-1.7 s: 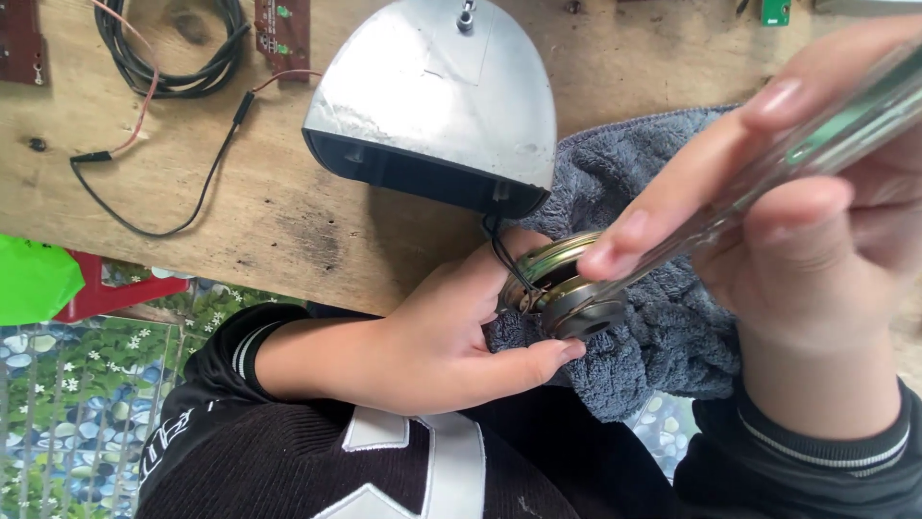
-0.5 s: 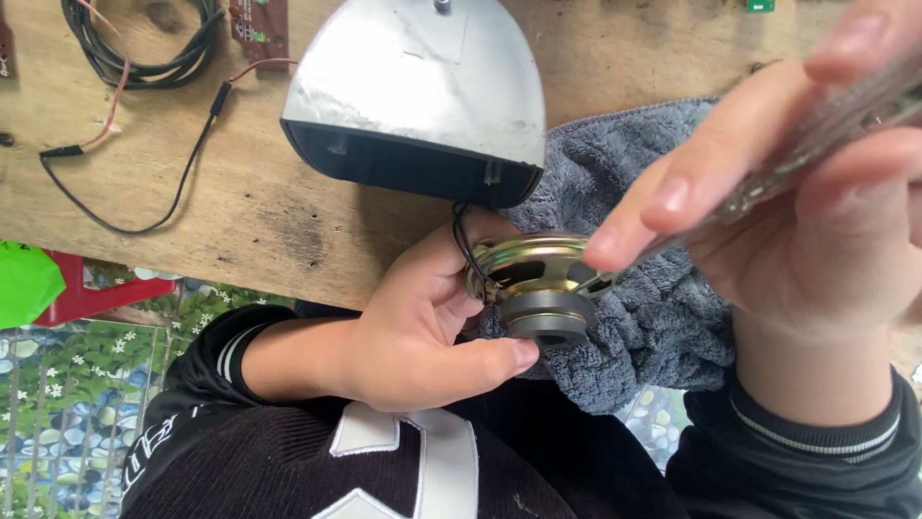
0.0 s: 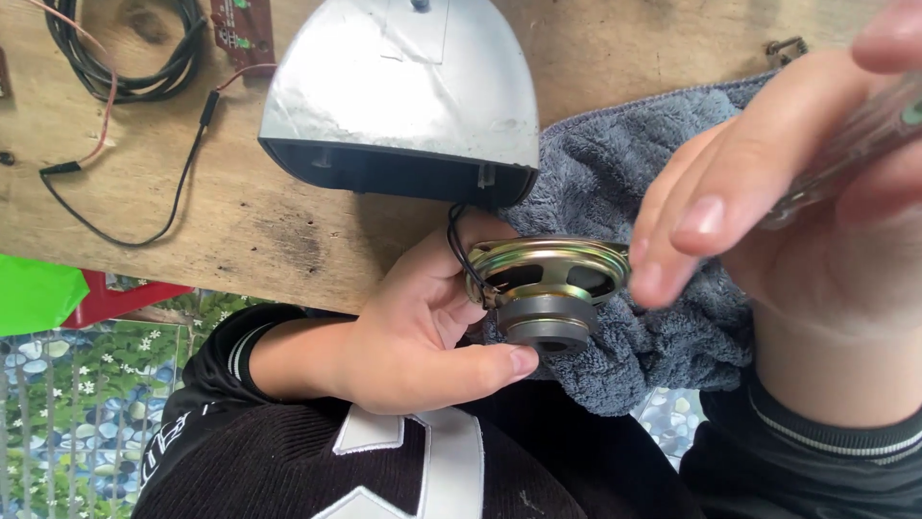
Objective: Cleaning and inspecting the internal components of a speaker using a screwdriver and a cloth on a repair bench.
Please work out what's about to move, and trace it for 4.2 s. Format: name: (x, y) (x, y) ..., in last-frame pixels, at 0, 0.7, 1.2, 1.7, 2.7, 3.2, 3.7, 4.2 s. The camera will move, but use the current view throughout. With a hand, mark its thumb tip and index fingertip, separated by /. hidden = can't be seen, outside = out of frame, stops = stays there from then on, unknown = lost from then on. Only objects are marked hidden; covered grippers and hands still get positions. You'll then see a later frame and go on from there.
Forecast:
brass-framed speaker driver: (546, 291) (531, 259) (543, 245) (567, 278) (565, 253) (562, 287) (562, 298) (713, 248)
silver dome-shaped speaker housing: (401, 98) (402, 104) (444, 109) (446, 103) (443, 107) (426, 111) (414, 133) (455, 107)
clear-handled screwdriver: (821, 185) (772, 225) (739, 288) (726, 164) (794, 152) (790, 139) (899, 138) outside
left hand: (522, 358)/(526, 255) (511, 309)/(555, 224) (503, 307)/(541, 175) (509, 307)/(549, 194) (513, 310)/(550, 199) (507, 343)/(557, 208) (550, 322)/(558, 219) (668, 249)/(745, 209)
right hand: outside/(862, 34) (905, 189)/(795, 195) (771, 304)/(726, 262) (864, 41)/(732, 3) outside/(853, 88) outside outside unknown

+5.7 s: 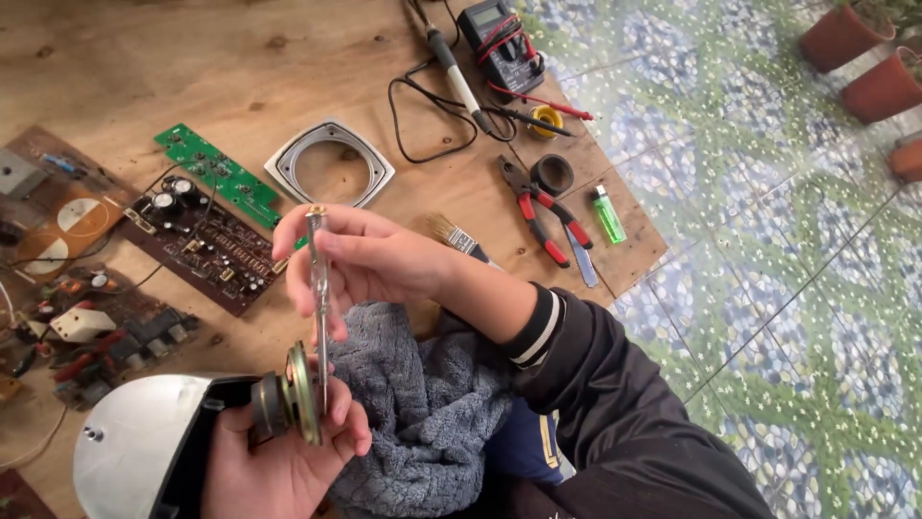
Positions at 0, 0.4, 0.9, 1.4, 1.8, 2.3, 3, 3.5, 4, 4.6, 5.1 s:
brass-framed speaker driver: (291, 395) (287, 395) (279, 391) (328, 387) (342, 397) (353, 420) (346, 400) (336, 398) (330, 399) (330, 397) (322, 397)
silver dome-shaped speaker housing: (161, 450) (160, 440) (172, 430) (175, 430) (171, 430) (161, 425) (177, 425) (181, 421) (175, 425) stops
clear-handled screwdriver: (320, 303) (305, 289) (306, 265) (308, 292) (300, 299) (297, 340) (299, 297) (295, 280) (297, 274) stops
left hand: (260, 397)/(332, 378) (251, 393)/(309, 407) (249, 384)/(329, 384) (294, 386)/(342, 369) (315, 401)/(347, 365) (326, 424)/(354, 387) (312, 393)/(354, 365) (299, 388)/(353, 379) (295, 389)/(349, 402) (290, 393)/(357, 403) (283, 391)/(357, 392)
right hand: (317, 239)/(282, 260) (307, 242)/(280, 243) (323, 212)/(297, 230) (306, 239)/(288, 257) (294, 246)/(279, 265) (275, 292)/(248, 298) (291, 272)/(256, 230) (283, 249)/(267, 210) (279, 241)/(284, 210) (278, 232)/(276, 198) (277, 234)/(281, 202)

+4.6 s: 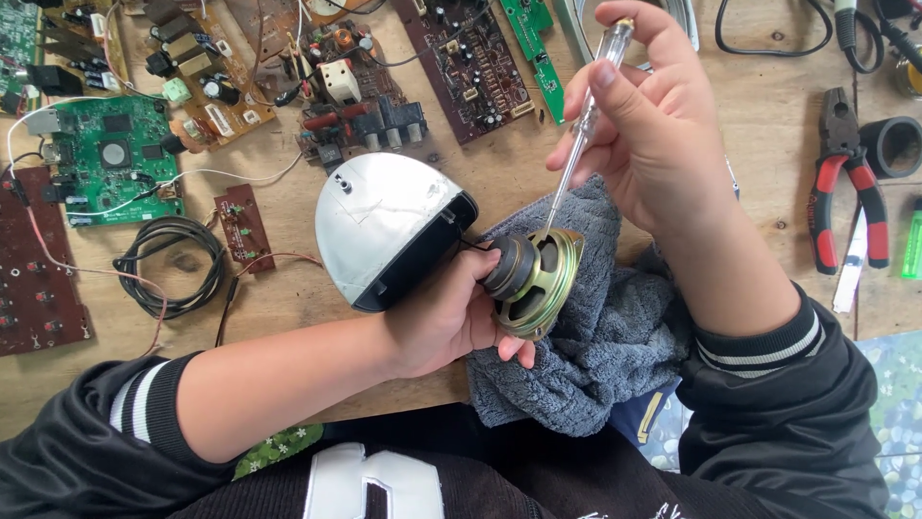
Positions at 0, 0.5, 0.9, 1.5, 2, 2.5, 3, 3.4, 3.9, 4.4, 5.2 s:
clear-handled screwdriver: (583, 127) (591, 130) (582, 136) (584, 138) (580, 158) (608, 157) (638, 160) (630, 163) (649, 172) (646, 172) (629, 177)
right hand: (598, 67)/(599, 24) (609, 67)/(614, 29) (599, 82)/(610, 40) (598, 80)/(602, 44) (605, 104)/(620, 58) (643, 113)/(637, 41) (720, 78)/(667, 61) (709, 103)/(674, 61) (745, 131)/(716, 63) (737, 118)/(704, 69) (719, 131)/(663, 89)

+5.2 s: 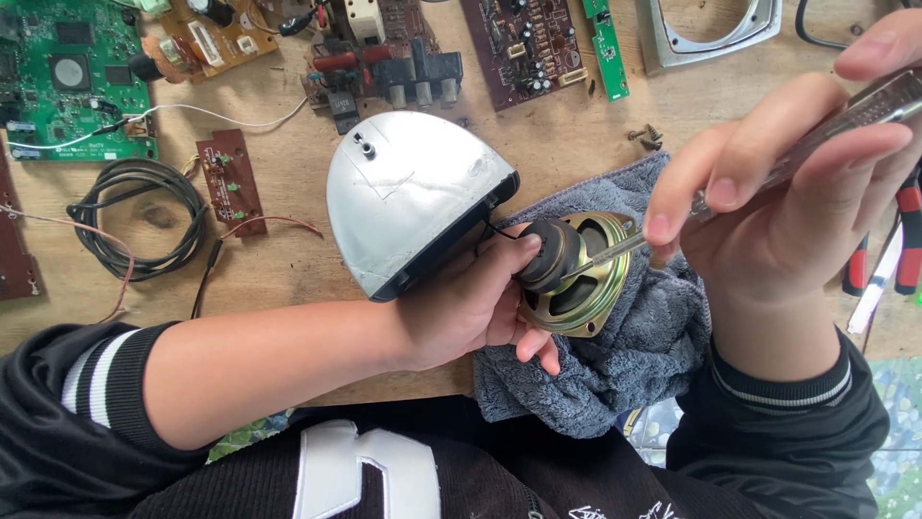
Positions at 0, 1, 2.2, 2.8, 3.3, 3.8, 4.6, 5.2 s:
clear-handled screwdriver: (749, 185) (739, 159) (726, 167) (717, 166) (741, 150) (702, 168) (740, 144) (731, 165)
right hand: (903, 143)/(829, 75) (875, 101)/(819, 48) (872, 101)/(817, 52) (846, 110)/(799, 60) (870, 95)/(849, 36) (829, 109)/(761, 64) (870, 89)/(849, 13) (880, 104)/(817, 37)

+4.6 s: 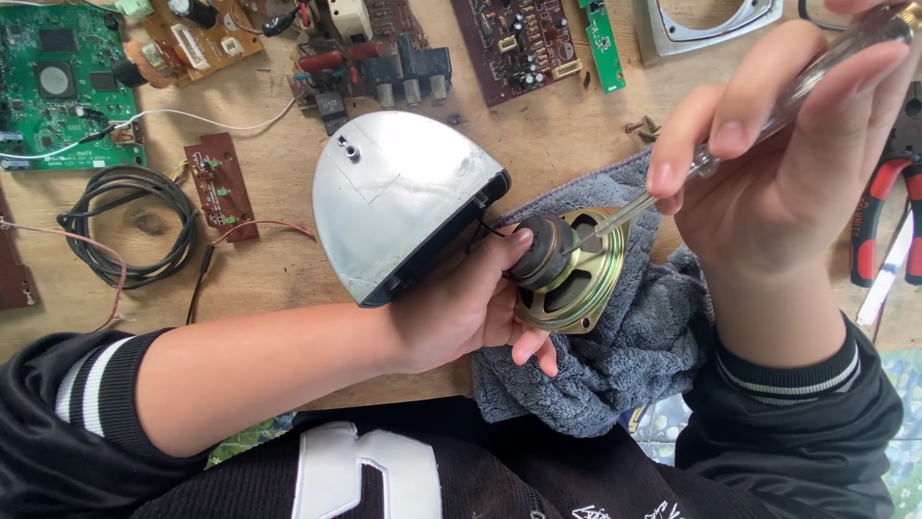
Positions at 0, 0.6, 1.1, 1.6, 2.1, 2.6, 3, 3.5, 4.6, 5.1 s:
clear-handled screwdriver: (738, 137) (727, 159) (722, 166) (736, 161) (739, 165) (724, 170) (725, 180) (737, 175) (762, 146) (831, 137)
right hand: (875, 75)/outside (885, 92)/(818, 21) (873, 106)/(816, 46) (906, 98)/(842, 26) (897, 103)/(839, 37) (890, 104)/(821, 31) (888, 126)/(836, 47) (903, 126)/(855, 46) outside/(889, 52) outside/(903, 103)

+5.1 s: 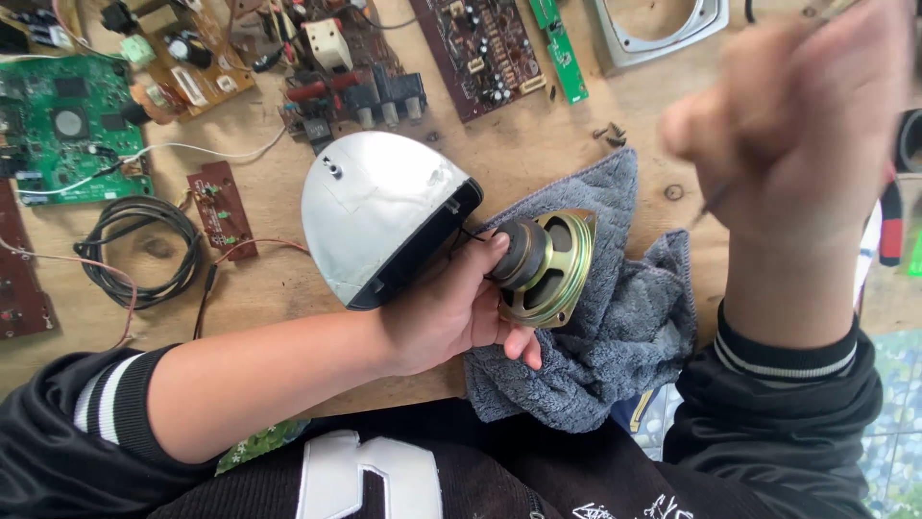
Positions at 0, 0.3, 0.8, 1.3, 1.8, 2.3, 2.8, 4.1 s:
brass-framed speaker driver: (543, 265) (554, 283) (552, 278) (543, 273) (525, 270) (526, 270) hidden (534, 285)
silver dome-shaped speaker housing: (389, 216) (389, 216) (391, 216) (383, 212) (368, 216) (370, 204) (379, 197) (380, 205)
clear-handled screwdriver: (764, 130) (566, 212) (587, 199) (624, 120) (616, 199) stops
gray microfiber cloth: (594, 306) (594, 306) (594, 306) (594, 306) (563, 330) (600, 370) (590, 362) (610, 394)
left hand: (505, 237)/(547, 304) (535, 263)/(565, 263) (536, 256)/(558, 278) (515, 249)/(553, 281) (494, 240)/(521, 318) (501, 243)/(524, 309) (529, 277)/(546, 312) (512, 269)/(548, 306)
right hand: (839, 33)/(808, 96) (543, 327)/(550, 210) (564, 279)/(579, 222) (606, 143)/(625, 97) (528, 349)/(623, 301) (672, 357)/(659, 358) (542, 384)/(579, 384) (714, 357)/(726, 277)

